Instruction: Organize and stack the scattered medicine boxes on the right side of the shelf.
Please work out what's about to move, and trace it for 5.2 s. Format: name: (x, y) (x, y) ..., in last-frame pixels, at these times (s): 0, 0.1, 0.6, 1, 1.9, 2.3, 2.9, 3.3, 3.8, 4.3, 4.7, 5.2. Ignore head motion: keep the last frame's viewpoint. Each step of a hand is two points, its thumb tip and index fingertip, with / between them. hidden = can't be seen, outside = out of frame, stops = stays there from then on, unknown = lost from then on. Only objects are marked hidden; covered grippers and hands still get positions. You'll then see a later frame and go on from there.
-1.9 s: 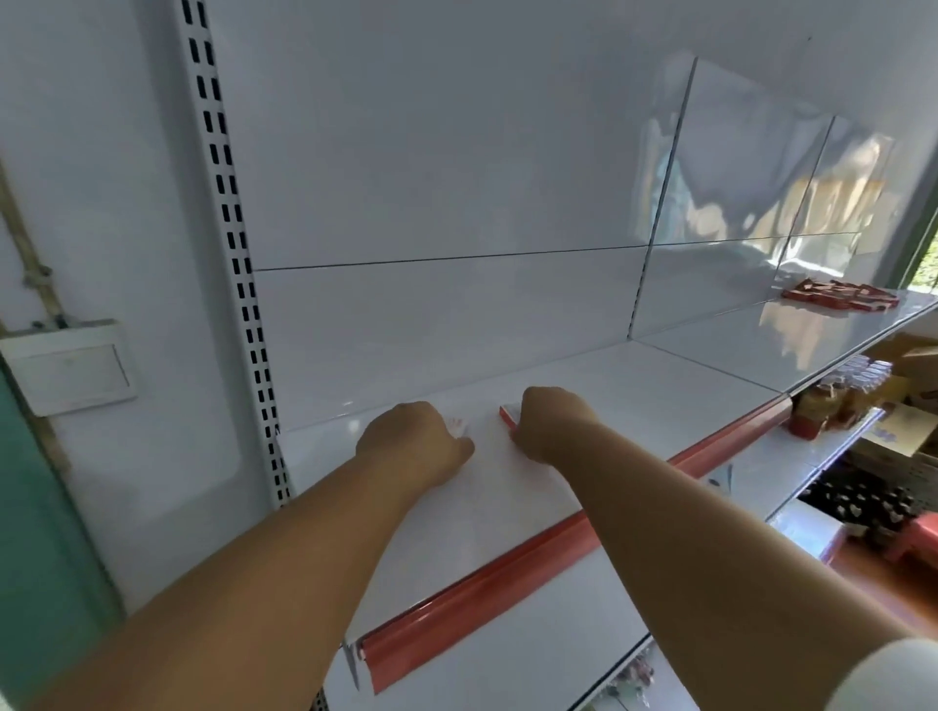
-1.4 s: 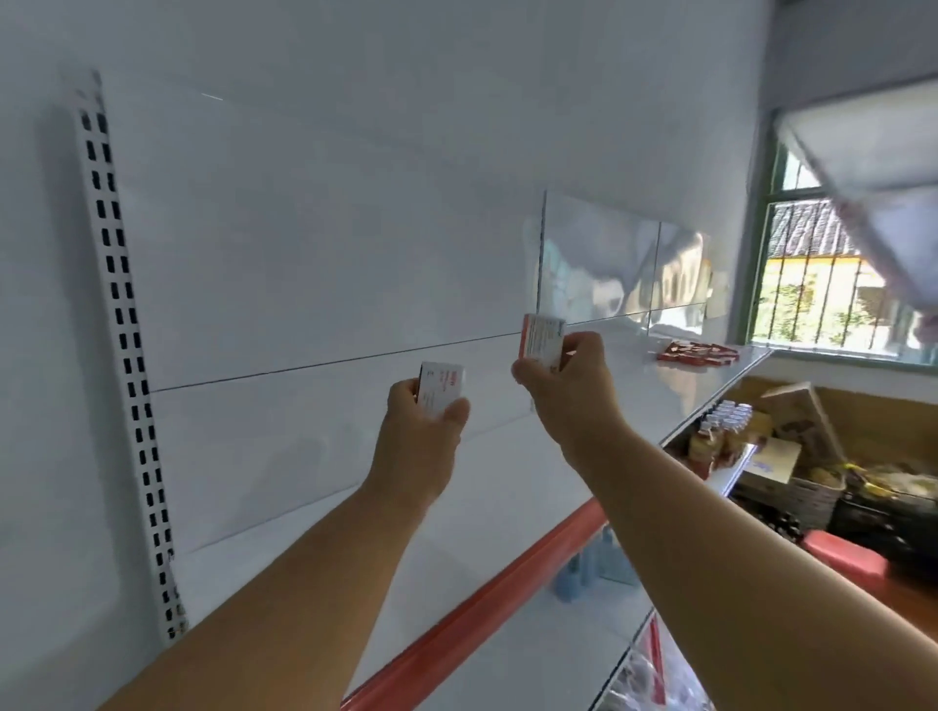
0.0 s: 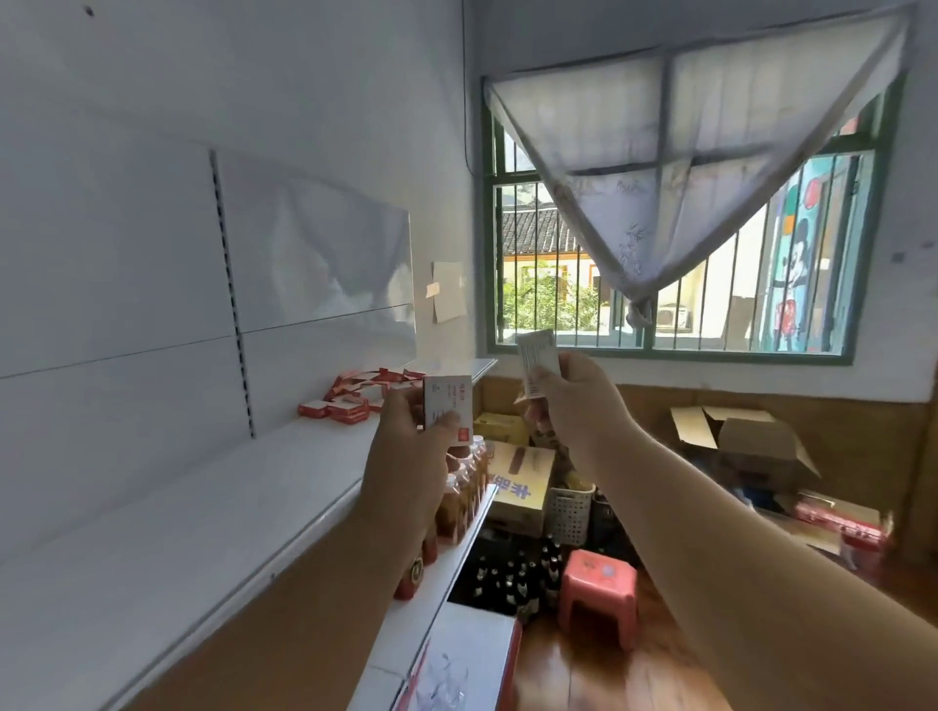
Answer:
thick white and red box: (448, 409) (469, 389) (420, 361) (402, 351) (385, 366) stops
slim red and white box: (538, 362) (538, 347) (443, 331) (407, 328) (385, 373) stops
slim red and white box: hidden hidden hidden (418, 374) (418, 374) (418, 374) (397, 353) (399, 345) (434, 336) (439, 329) (439, 325) (427, 356)
slim red and white box: hidden hidden hidden hidden hidden hidden hidden (420, 322) (455, 321) (459, 317) (450, 320) (434, 350)
left hand: (451, 407)/(440, 392) (470, 388)/(463, 371) (422, 358)/(420, 348) (402, 347)/(404, 341) (400, 364)/(393, 361) (410, 365)/(406, 365) (399, 354)/(395, 353) (402, 348)/(394, 342) (435, 336)/(428, 327) (438, 326)/(437, 328) (435, 328)/(437, 326) (420, 359)/(422, 362)
right hand: (537, 365)/(529, 367) (535, 355)/(530, 357) (448, 333)/(445, 331) (420, 325)/(415, 327) (405, 356)/(408, 356) (425, 373)/(418, 370) (403, 364)/(398, 361) (411, 336)/(413, 338) (449, 324)/(444, 327) (451, 314)/(445, 326) (444, 323)/(439, 324) (431, 353)/(431, 355)

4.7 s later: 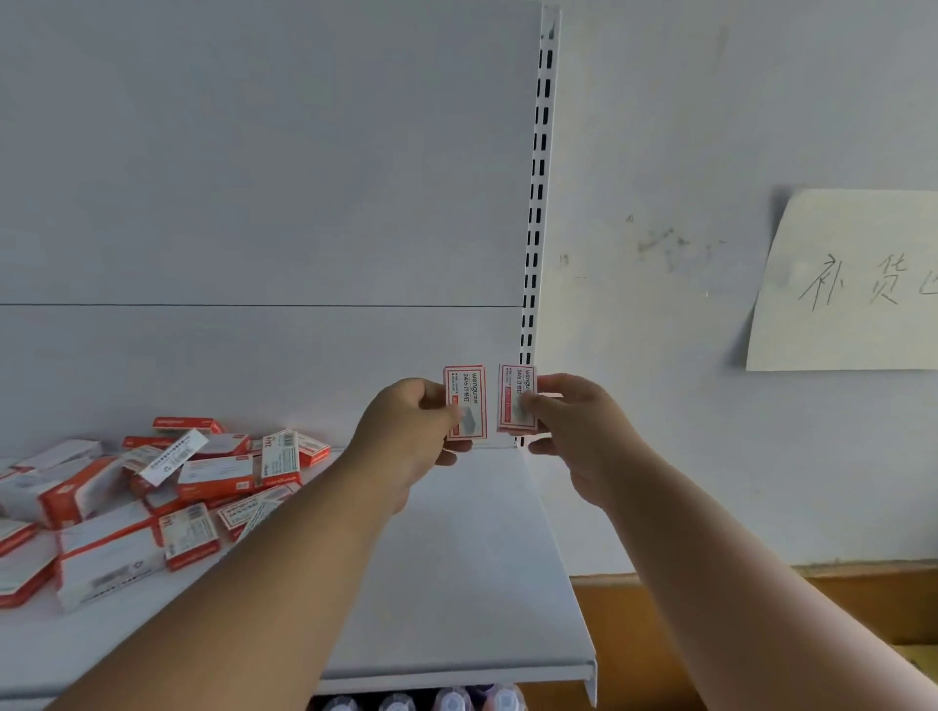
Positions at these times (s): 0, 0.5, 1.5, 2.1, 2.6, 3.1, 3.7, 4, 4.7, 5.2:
slim red and white box: (280, 456) (280, 456) (290, 455) (265, 418) (191, 426) (107, 436) (145, 444) (308, 466) (474, 512) (474, 514)
slim red and white box: (465, 402) (469, 463) stops
slim red and white box: (517, 399) (504, 456) stops
slim red and white box: (267, 513) (267, 513) (267, 513) (267, 513) (267, 513) (186, 438) (184, 441) (357, 447) (526, 506) (517, 511)
left hand: (449, 405)/(459, 399) (447, 461)/(442, 470) (216, 466)/(231, 457) (196, 419)/(197, 381) (139, 431)/(148, 416) (58, 422)/(110, 427) (131, 452)/(120, 407) (297, 471)/(298, 447) (469, 494)/(455, 509) (429, 497)/(421, 481)
right hand: (528, 398)/(516, 393) (518, 455)/(522, 460) (276, 450)/(291, 433) (263, 429)/(252, 419) (223, 504)/(283, 485) (204, 452)/(189, 438) (194, 455)/(196, 446) (359, 451)/(381, 435) (524, 499)/(544, 494) (479, 472)/(494, 468)

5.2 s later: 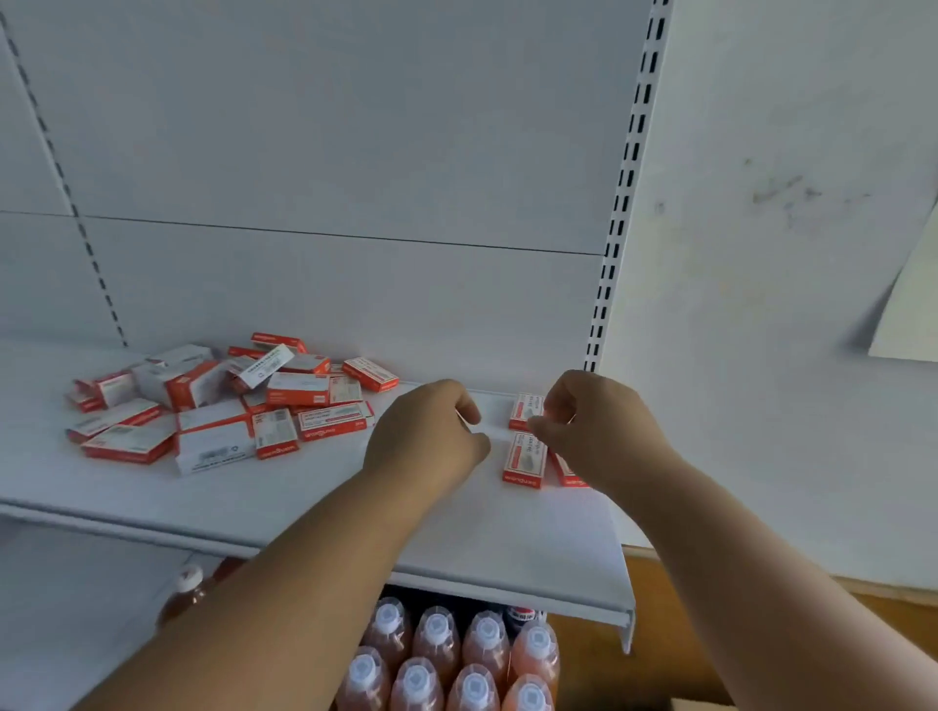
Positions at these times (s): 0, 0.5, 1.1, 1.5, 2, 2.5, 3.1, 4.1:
thick white and red box: (264, 367) (264, 367) (230, 339) (222, 328) (200, 310) (159, 294) (57, 303) outside
thick white and red box: (298, 388) (298, 388) (298, 388) (298, 388) (265, 316) (213, 297) (96, 290) (9, 351)
left hand: (483, 433)/(477, 417) (230, 397)/(229, 385) (201, 335)/(217, 316) (211, 331)/(220, 313) (195, 314)/(189, 289) (148, 279)/(159, 271) (46, 296)/(51, 285) outside
right hand: (535, 417)/(551, 414) (268, 380)/(275, 366) (213, 372)/(238, 303) (245, 366)/(282, 320) (277, 289)/(275, 312) (218, 289)/(219, 298) (122, 290)/(135, 298) (38, 338)/(57, 333)

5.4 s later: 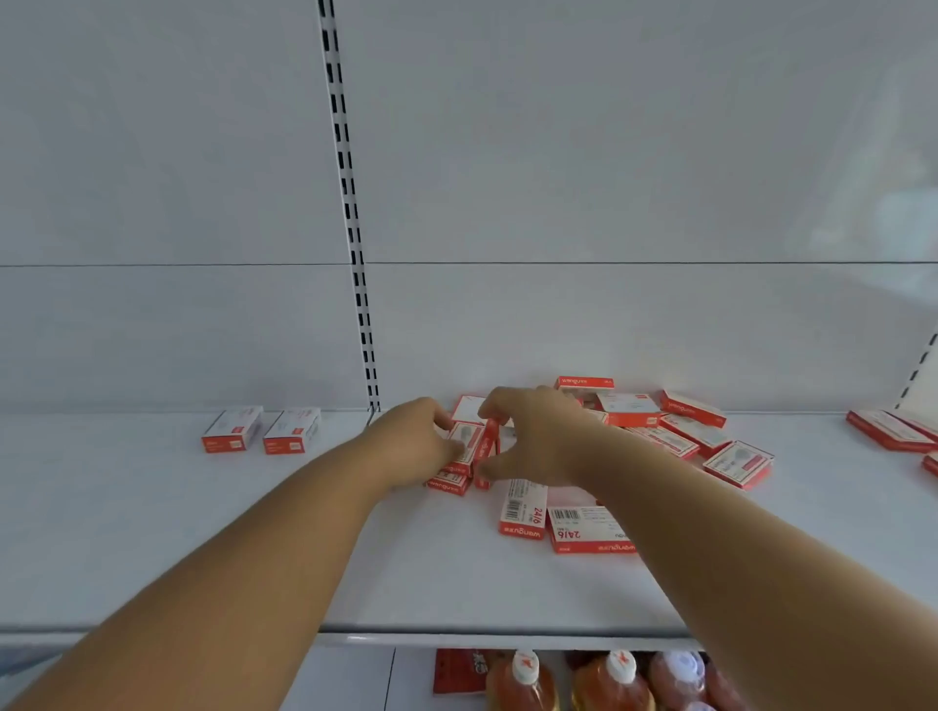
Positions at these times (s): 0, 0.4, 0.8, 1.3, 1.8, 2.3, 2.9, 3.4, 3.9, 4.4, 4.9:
slim red and white box: (463, 444) (443, 388) (450, 384) (662, 405) outside (894, 422) stops
slim red and white box: (487, 452) (497, 370) (508, 376) (752, 413) outside (932, 423) stops
thick white and red box: (532, 448) (532, 448) (532, 448) (532, 448) (532, 448) (532, 448) (532, 448) (533, 446) (535, 445) (547, 353) (523, 368)
thick white and red box: hidden hidden hidden hidden hidden hidden hidden (627, 399) (633, 388) (633, 344) (616, 364)
left hand: (465, 442)/(454, 423) (436, 401)/(442, 385) (444, 396)/(452, 374) (657, 412)/(659, 383) outside (895, 413)/(872, 416) (767, 441)/(754, 429) (598, 416)/(563, 419) (535, 454)/(546, 426) (532, 337)/(541, 335) (511, 341)/(545, 364)
right hand: (471, 464)/(476, 410) (502, 381)/(500, 355) (508, 382)/(505, 348) (759, 402)/(743, 391) outside (926, 405)/outside (768, 393)/(780, 384) (638, 410)/(619, 387) (623, 413)/(630, 382) (601, 369)/(642, 325) (610, 368)/(604, 361)

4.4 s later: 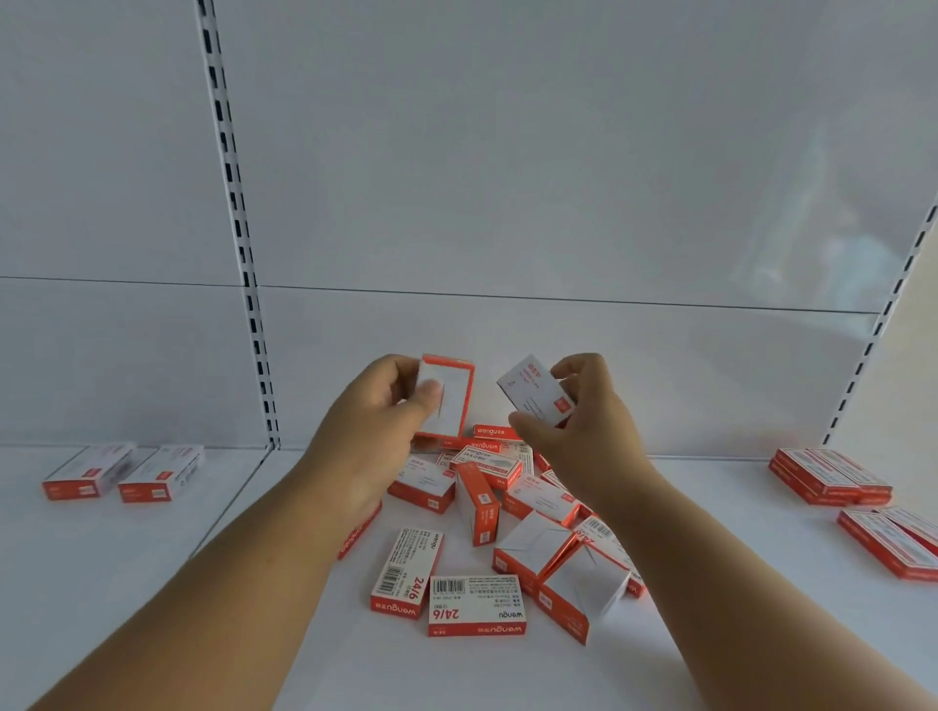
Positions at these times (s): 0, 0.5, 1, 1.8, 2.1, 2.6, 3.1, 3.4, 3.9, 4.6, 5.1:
thick white and red box: (443, 397) (419, 412) (285, 421) (25, 545) (22, 545) (16, 545) (16, 545) (16, 545) (16, 545) (16, 545) hidden
thick white and red box: (535, 391) (519, 412) (358, 393) (125, 541) (116, 541) (100, 540) stops
slim red and white box: (406, 570) (406, 570) (406, 570) (406, 570) (406, 570) (406, 570) (415, 568) (402, 496) (384, 437) (415, 465) (747, 486)
slim red and white box: (476, 604) (476, 604) (476, 604) (476, 604) (476, 604) (476, 604) (475, 603) (492, 515) (520, 429) (506, 474) (839, 492)
left hand: (429, 378)/(439, 376) (406, 382)/(450, 406) (261, 409)/(282, 405) (41, 499)/outside (113, 509)/(92, 492) (423, 499)/(424, 485) (413, 594)/(446, 512) (413, 545)/(414, 433) (358, 388)/(410, 422) (417, 459)/(448, 461) (738, 475)/(748, 475)
right hand: (507, 414)/(551, 369) (518, 414)/(515, 404) (356, 383)/(370, 358) (143, 504)/(163, 488) (198, 484)/(200, 480) (517, 478)/(511, 476) (466, 632)/(462, 557) (479, 551)/(498, 497) (510, 433)/(491, 411) (519, 474)/(501, 455) (834, 500)/(816, 472)

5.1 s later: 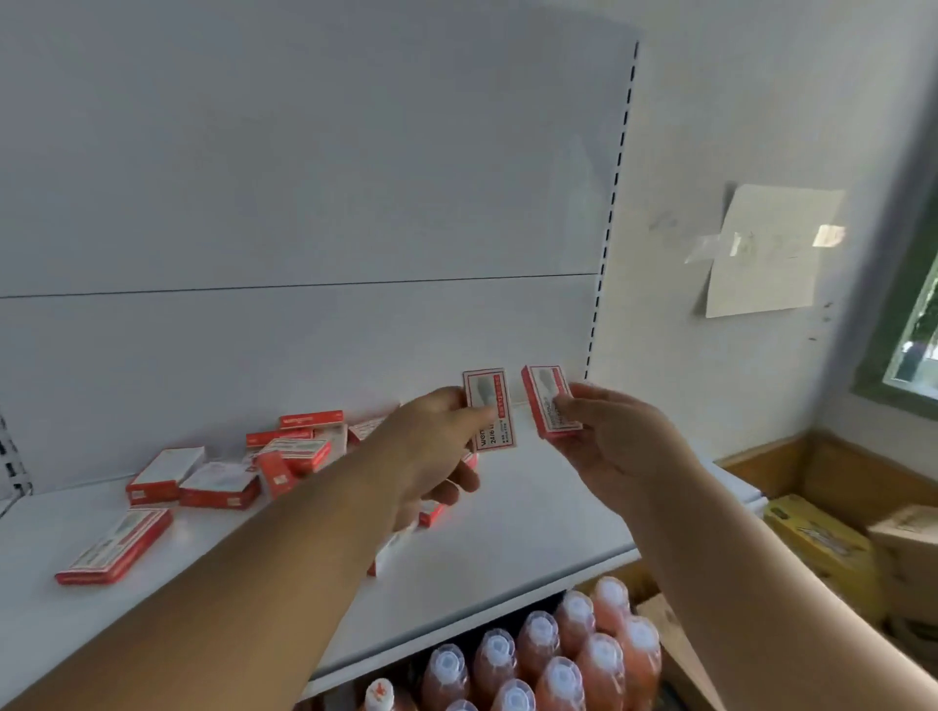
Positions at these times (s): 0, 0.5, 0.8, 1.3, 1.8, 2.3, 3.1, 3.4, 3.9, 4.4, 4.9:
slim red and white box: (488, 409) (618, 418) (618, 425) stops
slim red and white box: (551, 400) (640, 413) stops
slim red and white box: (428, 416) (428, 416) (428, 416) (428, 416) (412, 414) (373, 395) (350, 363) (365, 370) (503, 385) (590, 377) (591, 388)
slim red and white box: (422, 438) (422, 438) (422, 438) hidden hidden hidden (426, 360) (448, 366) (580, 363) (614, 371) (611, 392)
left hand: (485, 403)/(496, 402) (622, 417)/(613, 423) (622, 418)/(597, 432) (501, 416)/(483, 413) (385, 400)/(385, 396) (360, 387)/(360, 376) (353, 360)/(341, 354) (369, 365)/(360, 363) (503, 385)/(496, 377) (586, 374)/(585, 373) (573, 379)/(552, 370)
right hand: (552, 408)/(545, 391) (639, 408)/(641, 402) (635, 407)/(651, 405) (510, 393)/(510, 381) (427, 412)/(429, 413) (389, 421)/(393, 379) (413, 367)/(404, 349) (450, 355)/(418, 376) (582, 372)/(580, 363) (608, 369)/(615, 377) (591, 365)/(590, 354)

